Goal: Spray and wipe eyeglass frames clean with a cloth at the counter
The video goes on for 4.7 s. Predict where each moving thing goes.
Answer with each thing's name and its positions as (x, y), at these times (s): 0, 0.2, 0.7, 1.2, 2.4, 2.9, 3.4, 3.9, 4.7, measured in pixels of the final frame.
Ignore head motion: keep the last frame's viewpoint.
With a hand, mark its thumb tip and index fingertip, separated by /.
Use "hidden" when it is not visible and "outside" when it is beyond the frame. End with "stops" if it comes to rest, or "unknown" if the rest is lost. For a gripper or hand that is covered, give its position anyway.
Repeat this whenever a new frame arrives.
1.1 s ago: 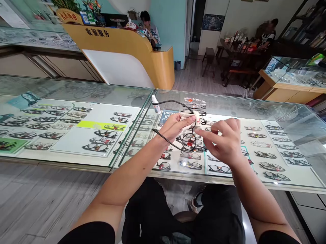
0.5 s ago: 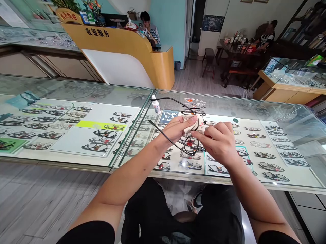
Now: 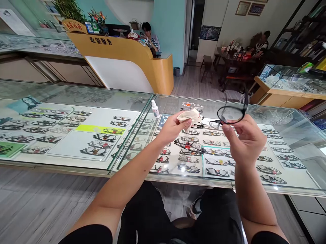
round black eyeglasses: (227, 119) (217, 121) (202, 126) (203, 122) (204, 121) (206, 121) (216, 114) (214, 114) (198, 118)
cream cleaning cloth: (189, 117) (195, 125) (195, 130) (200, 132) (197, 131) (193, 128) (174, 108) (171, 120) (165, 118)
left hand: (193, 120)/(193, 116) (199, 132)/(198, 126) (205, 133)/(196, 140) (208, 145)/(202, 135) (206, 138)/(202, 131) (202, 122)/(196, 132) (167, 97)/(175, 102) (175, 119)/(171, 111) (195, 127)/(197, 107)
right hand: (223, 125)/(224, 126) (220, 124)/(219, 128) (201, 128)/(202, 131) (205, 122)/(205, 125) (205, 122)/(206, 126) (207, 123)/(206, 123) (218, 116)/(217, 117) (216, 115)/(215, 118) (206, 123)/(203, 124)

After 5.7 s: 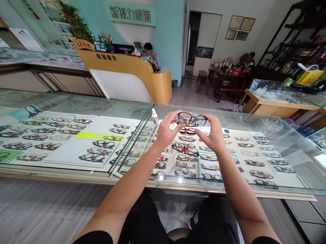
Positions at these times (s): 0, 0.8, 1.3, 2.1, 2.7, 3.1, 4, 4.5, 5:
round black eyeglasses: (193, 119) hidden hidden hidden hidden (215, 109) (195, 122) (197, 122) (200, 130)

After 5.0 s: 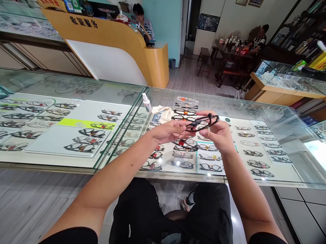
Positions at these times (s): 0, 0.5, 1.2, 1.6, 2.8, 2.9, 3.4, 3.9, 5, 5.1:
round black eyeglasses: (202, 123) (202, 131) (185, 131) stops
black eyeglasses with orange accents: (184, 119) (184, 119) (184, 119) (184, 119) (200, 110) (201, 109) (191, 117) (189, 113) (195, 117) (195, 116)
left hand: (187, 131)/(196, 130) (187, 129)/(197, 132) (170, 118)/(173, 116) (169, 121)/(171, 118) (185, 115)/(182, 117) (186, 119)/(183, 120) (188, 121)/(187, 119) (184, 116)/(183, 115) (192, 120)/(188, 120) (191, 119)/(188, 120)
right hand: (198, 133)/(197, 124) (202, 132)/(198, 129) (188, 128)/(187, 129) (186, 129)/(186, 130) (198, 115)/(199, 120) (200, 114)/(201, 121) (190, 125)/(193, 129) (198, 119)/(196, 120) (199, 120)/(203, 112) (199, 120)/(205, 111)

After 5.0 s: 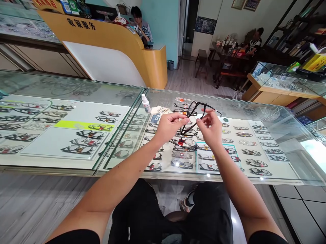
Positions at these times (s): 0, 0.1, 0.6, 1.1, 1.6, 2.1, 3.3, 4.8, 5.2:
black eyeglasses with orange accents: (194, 117) (194, 116) (181, 108) (183, 109) (193, 114) (204, 112) (191, 105) (191, 110) (196, 109)
small white spray bottle: (146, 104) (146, 104) (146, 104) (146, 104) (146, 104) (141, 102) (157, 111) (176, 119) (137, 101)
left hand: (191, 120)/(187, 120) (190, 119)/(187, 120) (181, 109)/(179, 110) (184, 111)/(182, 111) (193, 121)/(193, 120) (147, 97)/(147, 96) (152, 93)/(162, 118) (180, 115)/(174, 127) (145, 101)/(144, 102)
right hand: (198, 120)/(201, 112) (198, 120)/(203, 111) (200, 120)/(204, 111) (191, 121)/(198, 109) (189, 125)/(187, 113) (198, 119)/(195, 115) (191, 110)/(184, 113) (192, 112)/(182, 115) (198, 110)/(188, 112)

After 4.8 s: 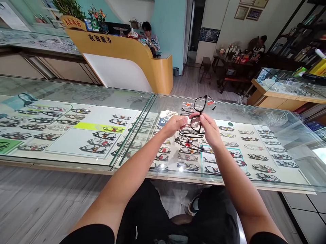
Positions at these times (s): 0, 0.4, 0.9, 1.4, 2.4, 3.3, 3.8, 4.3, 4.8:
cream cleaning cloth: (168, 115) (168, 115) (168, 115) (168, 115) (172, 121) (181, 109) (186, 111) (186, 114) (188, 113)
black eyeglasses with orange accents: (199, 113) (203, 112) (203, 113) (202, 112) (201, 113) (195, 117) (192, 120) stops
small white spray bottle: (185, 121) (149, 105) (148, 109) stops
left hand: (188, 118)/(182, 128) (155, 105)/(155, 106) (153, 109)/(152, 108) (151, 106)/(141, 100) (166, 110)/(165, 111) (176, 104)/(171, 101) (189, 115)/(182, 111) (183, 106)/(183, 117) (191, 113)/(181, 110)
right hand: (200, 115)/(191, 117) (205, 113)/(196, 115) (204, 113)/(195, 116) (203, 113)/(195, 116) (203, 114)/(193, 116) (195, 117)/(187, 123) (191, 120)/(185, 127) (188, 123)/(182, 130) (189, 122)/(182, 129)

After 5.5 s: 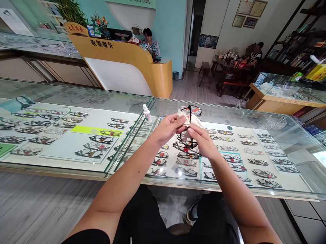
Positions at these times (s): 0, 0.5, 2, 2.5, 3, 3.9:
left hand: (187, 117)/(184, 125) (190, 122)/(183, 126) (184, 115)/(186, 119) (186, 117)/(185, 120) (189, 124)/(185, 118) (189, 124)/(186, 117)

